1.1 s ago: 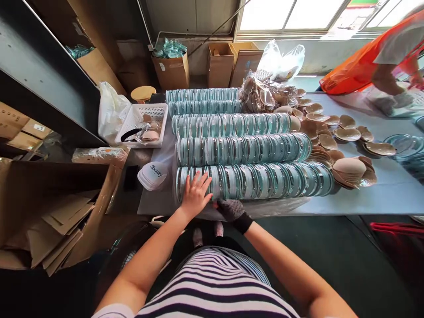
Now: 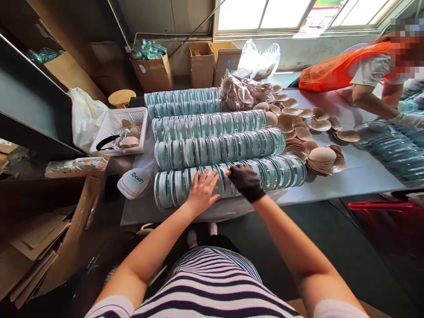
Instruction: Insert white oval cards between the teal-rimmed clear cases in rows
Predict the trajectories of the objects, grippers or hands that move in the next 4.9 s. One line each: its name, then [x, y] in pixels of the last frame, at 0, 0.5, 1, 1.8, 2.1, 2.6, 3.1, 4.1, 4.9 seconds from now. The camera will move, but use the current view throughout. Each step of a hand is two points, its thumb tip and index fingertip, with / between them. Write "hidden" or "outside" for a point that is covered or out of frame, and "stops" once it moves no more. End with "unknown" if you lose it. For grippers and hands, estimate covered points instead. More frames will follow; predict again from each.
left hand: [218, 196]/[218, 177] [222, 194]/[223, 176] [229, 196]/[230, 177] [238, 193]/[235, 175] [247, 193]/[246, 175] [252, 189]/[250, 172] [256, 191]/[256, 173] [261, 190]/[263, 171] [270, 188]/[274, 170]
right hand: [227, 178]/[227, 175] [225, 181]/[225, 180] [237, 177]/[238, 177] [240, 204]/[236, 203] [251, 179]/[249, 178] [253, 173]/[251, 173] [262, 186]/[259, 185] [270, 194]/[267, 194] [277, 189]/[272, 188]

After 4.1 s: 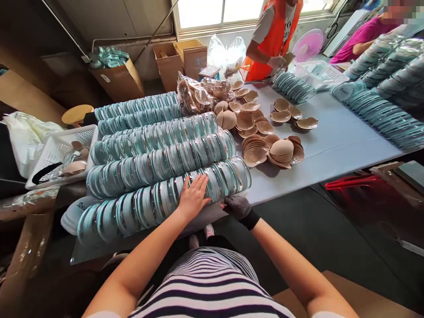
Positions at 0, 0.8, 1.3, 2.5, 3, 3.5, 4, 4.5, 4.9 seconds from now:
stack of white oval cards: [78, 214] [78, 214] [78, 214] [78, 214] [89, 205] [89, 202] [79, 207] [59, 202] [95, 207]
left hand: [210, 198]/[209, 177] [220, 194]/[221, 174] [231, 190]/[233, 170] [110, 210]/[104, 197] [85, 217]/[77, 217] [80, 212]/[80, 208] [72, 210]/[71, 206] [45, 213]/[63, 205] [74, 220]/[89, 221]
right hand: [222, 199]/[223, 198] [229, 193]/[227, 191] [235, 162]/[237, 162] unknown

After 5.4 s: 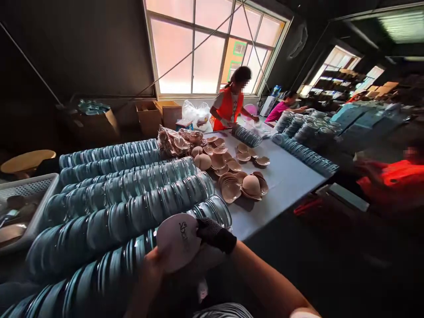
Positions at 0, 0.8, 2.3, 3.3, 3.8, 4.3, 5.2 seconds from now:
stack of white oval cards: [179, 240] [197, 215] [214, 192] [207, 201] [195, 195] stops
white oval card: hidden hidden hidden [233, 202] [220, 229] [223, 242] hidden
left hand: [175, 253]/[175, 245] [196, 221]/[196, 220] [210, 198]/[207, 192] [206, 204]/[203, 200] [191, 200]/[189, 196] stops
right hand: [192, 243]/[193, 242] [210, 224]/[208, 213] [224, 224]/[218, 222] [241, 214]/[239, 213] [234, 240]/[233, 239] [233, 249]/[230, 244] [217, 234]/[216, 235]

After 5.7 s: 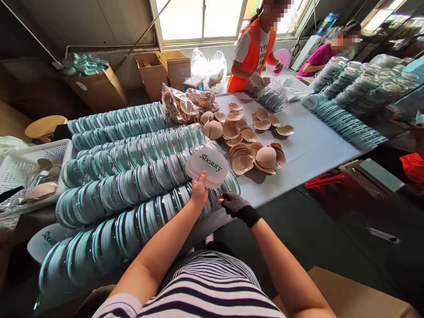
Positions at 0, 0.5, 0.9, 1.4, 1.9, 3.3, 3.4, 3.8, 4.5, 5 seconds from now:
stack of white oval cards: [207, 167] [194, 181] [190, 173] [190, 174] [191, 174] [168, 177] [170, 179] [169, 179] [163, 193] [149, 185]
white oval card: hidden [210, 174] [217, 219] [210, 202] hidden hidden hidden hidden hidden hidden
left hand: [205, 171]/[200, 165] [194, 181]/[192, 176] [186, 179]/[186, 172] [186, 179]/[186, 172] [187, 180]/[187, 173] [166, 183]/[163, 176] [167, 184]/[164, 177] [166, 184]/[164, 177] [165, 195]/[166, 188] [145, 189]/[144, 184]
right hand: [222, 192]/[221, 197] [223, 183]/[222, 178] [228, 231]/[223, 222] [212, 208]/[214, 206] [209, 204]/[209, 208] [203, 218]/[208, 215] [203, 217]/[206, 215] [195, 214]/[194, 216] [178, 193]/[180, 181] [197, 252]/[195, 239]

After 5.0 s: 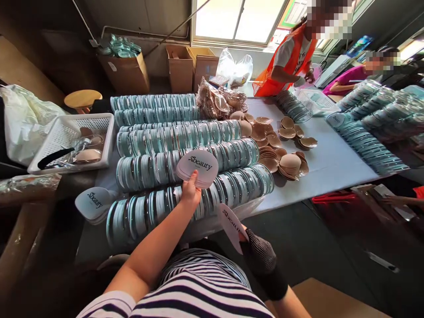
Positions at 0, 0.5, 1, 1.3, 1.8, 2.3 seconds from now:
stack of white oval cards: [197, 168] [199, 169] [200, 169] [201, 170] [178, 173] [182, 174]
white oval card: [231, 226] [220, 205] hidden hidden hidden hidden
white oval card: hidden hidden hidden hidden [226, 209] [204, 210]
left hand: [195, 171]/[191, 166] [198, 172]/[192, 166] [200, 173]/[195, 167] [201, 174]/[195, 168] [179, 175]/[174, 170] [181, 176]/[176, 170]
right hand: [242, 233]/[235, 224] [226, 210]/[224, 211] [216, 207]/[211, 213] [228, 176]/[228, 166] [231, 216]/[229, 212] [206, 213]/[208, 211]

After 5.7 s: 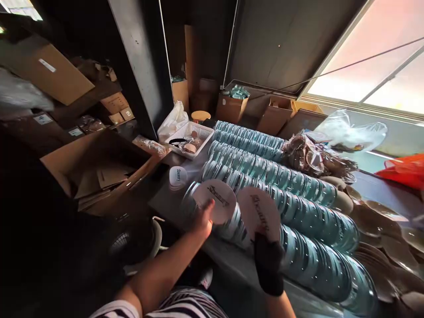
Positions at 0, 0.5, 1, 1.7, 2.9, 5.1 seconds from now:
stack of white oval cards: [215, 201] [216, 185] [216, 184] [218, 185] [198, 173] [175, 174]
white oval card: [259, 213] [220, 234] hidden hidden hidden hidden
left hand: [213, 199]/[211, 194] [214, 183]/[213, 180] [214, 183]/[213, 179] [216, 186]/[217, 184] [194, 173]/[194, 170] [183, 178]/[174, 168]
right hand: [255, 230]/[251, 233] [222, 243]/[223, 235] [218, 224]/[217, 227] [237, 204]/[243, 198] [198, 235]/[205, 215] [199, 237]/[206, 227]

